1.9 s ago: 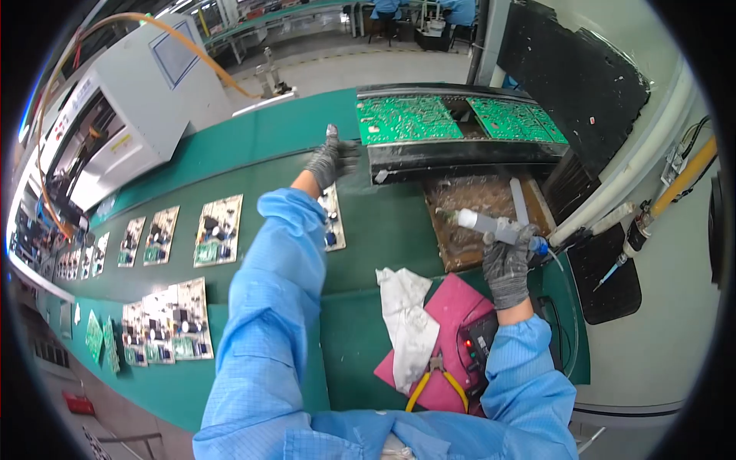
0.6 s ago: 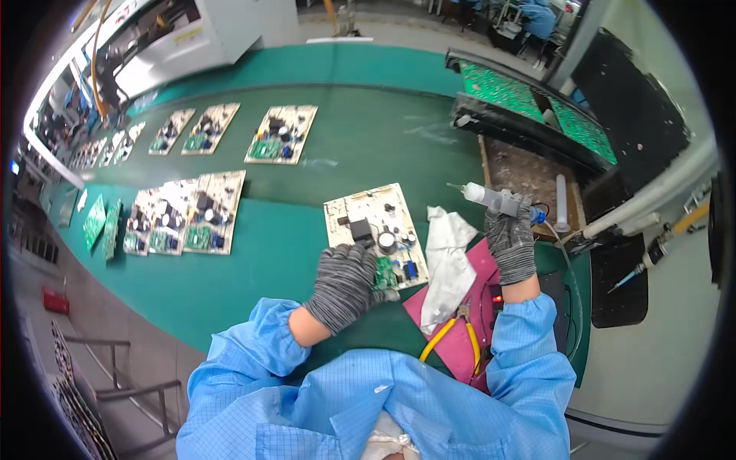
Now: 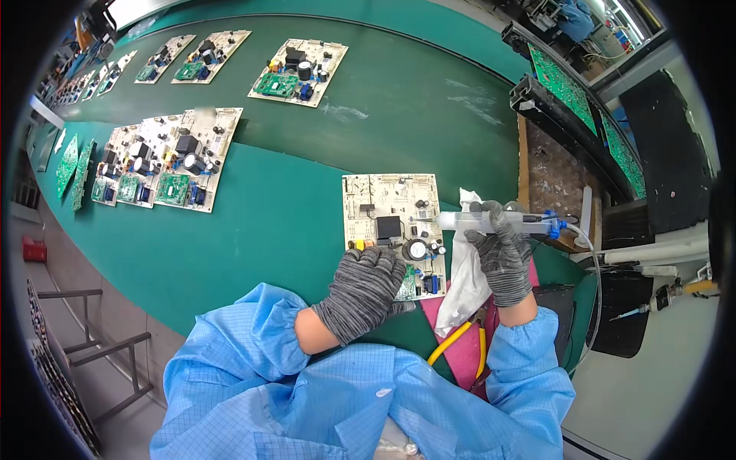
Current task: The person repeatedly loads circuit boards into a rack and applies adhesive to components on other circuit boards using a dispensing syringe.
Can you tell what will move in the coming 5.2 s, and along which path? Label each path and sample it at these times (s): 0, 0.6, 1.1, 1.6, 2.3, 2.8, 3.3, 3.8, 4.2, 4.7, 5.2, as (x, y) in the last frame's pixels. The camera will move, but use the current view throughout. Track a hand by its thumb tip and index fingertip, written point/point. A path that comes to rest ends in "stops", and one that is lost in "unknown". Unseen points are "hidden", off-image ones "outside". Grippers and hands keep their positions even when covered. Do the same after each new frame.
adhesive dispensing syringe: (495, 223) (486, 220) (485, 221) (484, 220) (554, 215) (591, 224) (589, 234) stops
cream and green circuit board: (393, 235) (393, 235) (392, 234) (392, 234) (430, 239) outside (526, 48) (532, 57) (531, 65) (541, 70) (545, 75)
left hand: (412, 307)/(398, 258) (411, 306)/(397, 258) (412, 306)/(398, 258) (412, 306)/(397, 259) (422, 309)/(415, 262) (441, 5)/outside (469, 7)/(498, 28) (479, 17)/(505, 39) (484, 25)/(506, 45) (495, 28)/(522, 52) (498, 33)/(523, 58)
right hand: (497, 214)/(506, 203) (489, 213)/(502, 201) (488, 214)/(500, 203) (487, 214)/(499, 201) (584, 212)/(575, 209) (602, 228)/(597, 224) (590, 220)/(593, 225) (589, 225)/(596, 234) (597, 223)/(600, 231) stops

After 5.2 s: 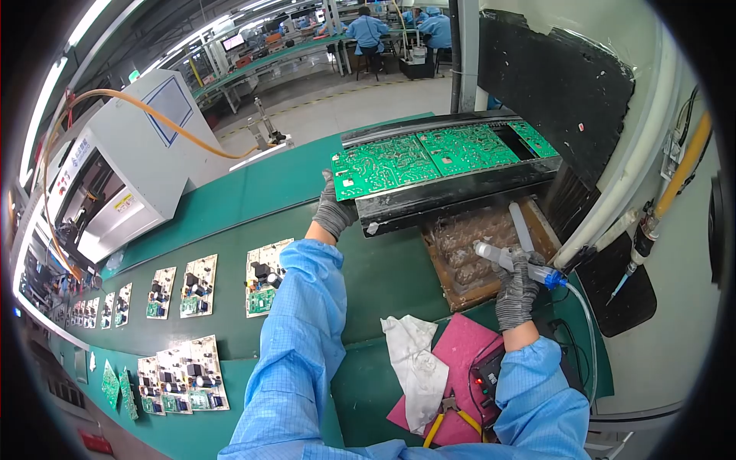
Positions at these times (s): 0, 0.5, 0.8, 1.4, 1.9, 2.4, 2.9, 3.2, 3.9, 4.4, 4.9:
adhesive dispensing syringe: (516, 263) (517, 264) (514, 259) (504, 257) (479, 278) (404, 341) (387, 355) (386, 356) (387, 355) (396, 343) (509, 265)
cream and green circuit board: (266, 278) (266, 278) (266, 278) (284, 273) (293, 293) (353, 384) (353, 385) (354, 385) (354, 386) (352, 383) (345, 380)
left hand: (325, 168)/(361, 166) (333, 166)/(367, 166) (332, 167)/(370, 173) (278, 317)/(268, 287) (311, 340)/(284, 317) (381, 431)/(355, 410) (380, 432)/(359, 410) (380, 431)/(359, 411) (379, 431)/(359, 412) (382, 432)/(358, 410) (364, 436)/(340, 415)
right hand: (514, 255)/(530, 251) (517, 253)/(529, 251) (519, 253)/(522, 247) (522, 254)/(510, 246) (496, 267)/(487, 262) (402, 336)/(408, 321) (378, 354)/(386, 334) (376, 354)/(385, 335) (378, 356)/(386, 334) (406, 324)/(399, 325) (520, 257)/(515, 250)

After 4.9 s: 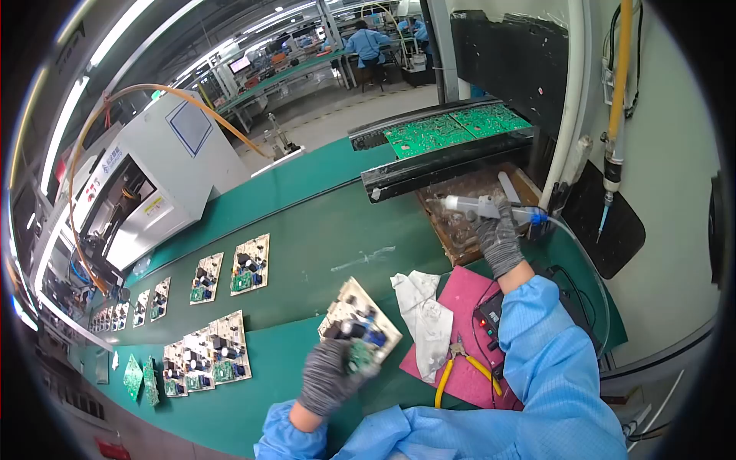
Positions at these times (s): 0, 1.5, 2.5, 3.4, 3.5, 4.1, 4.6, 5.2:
cream and green circuit board: (359, 328) (293, 279) (278, 282) (278, 280) (279, 279) (290, 269) (320, 153) (389, 143)
left hand: (374, 367)/(352, 347) (257, 304)/(274, 286) (257, 297)/(274, 284) (256, 296)/(273, 281) (256, 296)/(274, 282) (296, 292)/(289, 276) (292, 177)/(303, 164) (343, 150)/(367, 149)

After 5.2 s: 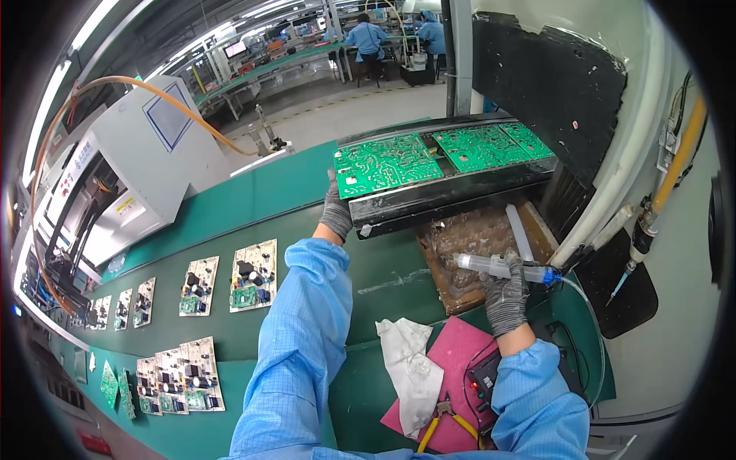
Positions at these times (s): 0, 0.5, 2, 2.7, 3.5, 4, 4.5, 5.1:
adhesive dispensing syringe: (504, 268) (504, 269) (498, 264) (416, 329) (404, 331) (404, 331) (409, 326) (477, 275)
cream and green circuit board: (386, 164) (386, 166) (427, 154) stops
cream and green circuit board: (254, 276) (254, 276) (276, 272) (367, 361) (368, 363) (368, 363) (368, 363) (304, 332)
left hand: (329, 166)/(358, 166) (328, 171)/(359, 171) (281, 314)/(265, 286) (385, 416)/(358, 391) (382, 414)/(362, 394) (382, 414)/(363, 393) (385, 415)/(362, 393) (303, 387)/(297, 372)
right hand: (510, 257)/(512, 255) (510, 256)/(512, 254) (503, 254)/(504, 250) (404, 328)/(415, 309) (392, 329)/(402, 310) (394, 330)/(403, 313) (404, 317)/(408, 307) (493, 260)/(485, 265)

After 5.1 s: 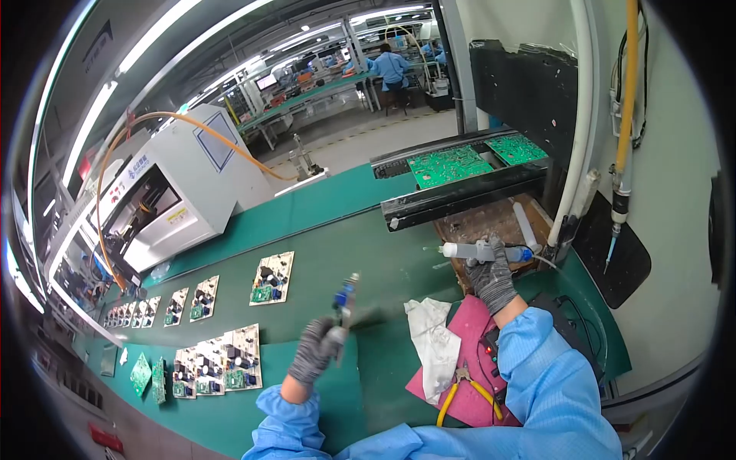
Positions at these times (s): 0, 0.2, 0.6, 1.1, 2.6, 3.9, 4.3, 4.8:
adhesive dispensing syringe: (483, 252) (481, 253) (485, 250) (509, 243) (493, 249) stops
cream and green circuit board: (344, 310) (307, 308) (299, 314) (303, 314) (314, 209) (407, 173) (410, 173) (419, 176)
left hand: (342, 335)/(338, 329) (273, 312)/(291, 308) (260, 321)/(281, 314) (263, 323)/(281, 316) (268, 229)/(290, 222) (365, 182)/(390, 181) (371, 182)/(396, 182) (364, 191)/(384, 197)
right hand: (494, 238)/(489, 243) (491, 240)/(488, 243) (496, 238)/(492, 239) (504, 228)/(513, 227) (478, 242)/(493, 237) (506, 232)/(510, 235) (506, 233)/(508, 236) (506, 234)/(499, 234)

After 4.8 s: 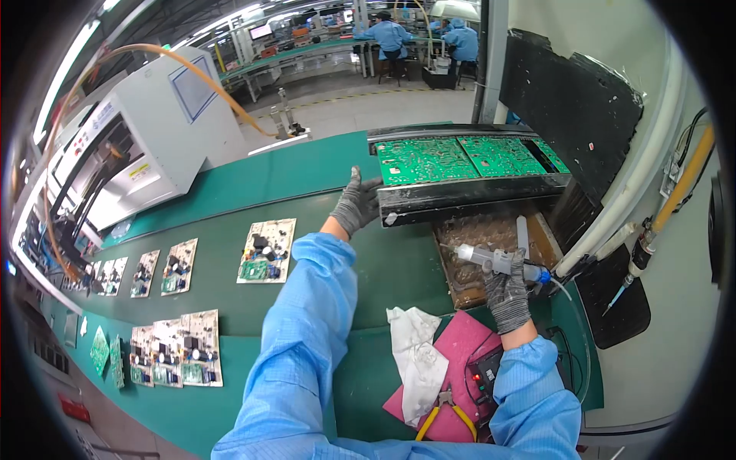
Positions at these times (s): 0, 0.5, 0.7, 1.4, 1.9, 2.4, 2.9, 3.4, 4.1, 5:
adhesive dispensing syringe: (500, 263) (486, 270) (483, 274) (458, 296) (413, 324) (406, 325) (408, 325) (407, 325) (450, 297) (521, 263)
cream and green circuit board: (267, 251) (267, 251) (272, 253) (348, 359) (347, 368) (347, 367) (347, 367) (348, 366) (358, 370) (271, 308)
left hand: (358, 169)/(379, 180) (258, 290)/(251, 260) (264, 285)/(260, 257) (378, 397)/(355, 367) (385, 406)/(365, 377) (385, 406)/(366, 377) (386, 404)/(367, 372) (385, 404)/(367, 379) (388, 408)/(369, 380) (224, 315)/(246, 304)
right hand: (518, 256)/(507, 251) (505, 261)/(495, 259) (500, 263)/(491, 260) (463, 283)/(459, 281) (403, 318)/(410, 303) (394, 323)/(403, 307) (395, 322)/(404, 307) (396, 321)/(404, 307) (472, 273)/(460, 283) (522, 248)/(527, 241)

